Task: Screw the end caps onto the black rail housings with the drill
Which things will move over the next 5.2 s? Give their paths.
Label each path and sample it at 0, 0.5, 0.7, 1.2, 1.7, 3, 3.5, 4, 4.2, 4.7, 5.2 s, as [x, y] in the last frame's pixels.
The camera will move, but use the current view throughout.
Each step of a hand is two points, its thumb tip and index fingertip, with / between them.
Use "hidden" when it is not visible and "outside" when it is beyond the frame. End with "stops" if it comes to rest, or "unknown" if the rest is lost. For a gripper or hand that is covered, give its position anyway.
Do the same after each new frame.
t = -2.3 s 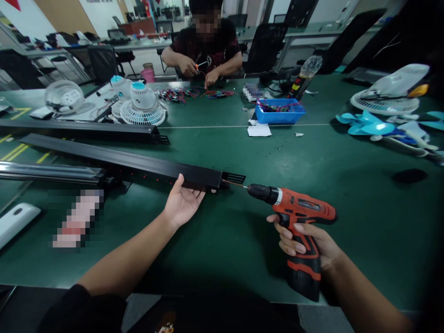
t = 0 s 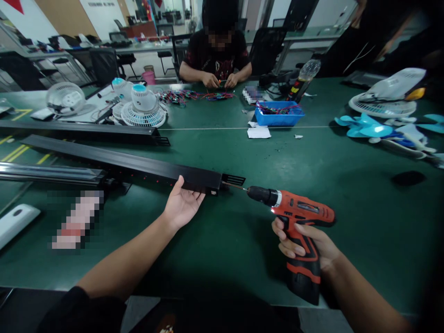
right hand: [293, 226]/[281, 228] [292, 226]/[281, 228] [293, 226]/[280, 228] [291, 223]/[279, 225] [296, 213]/[279, 223] [293, 215]/[279, 228] [291, 214]/[278, 228] [291, 215]/[279, 228] [291, 215]/[278, 227] [294, 211]/[280, 227] [291, 213]/[272, 223]

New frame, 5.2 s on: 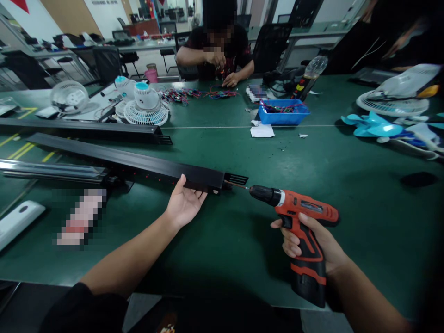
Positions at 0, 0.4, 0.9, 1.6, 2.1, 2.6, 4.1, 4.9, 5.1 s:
right hand: [294, 213]/[275, 224] [294, 214]/[276, 222] [296, 224]/[278, 221] [298, 231]/[281, 227] [298, 231]/[280, 222] [296, 230]/[281, 222] [293, 227]/[281, 226] [299, 224]/[283, 225] [297, 225]/[282, 225]

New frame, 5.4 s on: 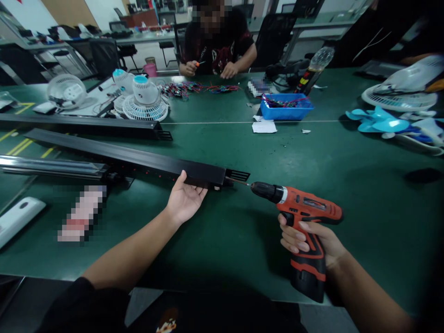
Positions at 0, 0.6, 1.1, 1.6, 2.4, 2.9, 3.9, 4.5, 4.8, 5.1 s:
orange and black cordless drill: [305, 219] [305, 220] [305, 221] [305, 220] [304, 219] [304, 220] [310, 217] stops
right hand: [297, 224]/[282, 223] [297, 224]/[284, 224] [298, 223]/[284, 225] [297, 223]/[284, 223] [299, 220]/[283, 222] [299, 220]/[282, 222] [306, 216]/[287, 220] stops

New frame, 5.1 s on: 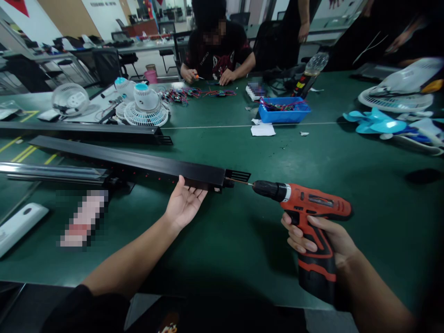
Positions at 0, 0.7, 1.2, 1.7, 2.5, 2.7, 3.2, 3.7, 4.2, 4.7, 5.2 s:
right hand: [306, 218]/[289, 222] [305, 219]/[288, 223] [302, 220]/[287, 223] [301, 222]/[284, 224] [298, 227]/[283, 225] [298, 227]/[283, 227] [298, 227]/[285, 229] [297, 226]/[284, 230] [298, 225]/[283, 227] stops

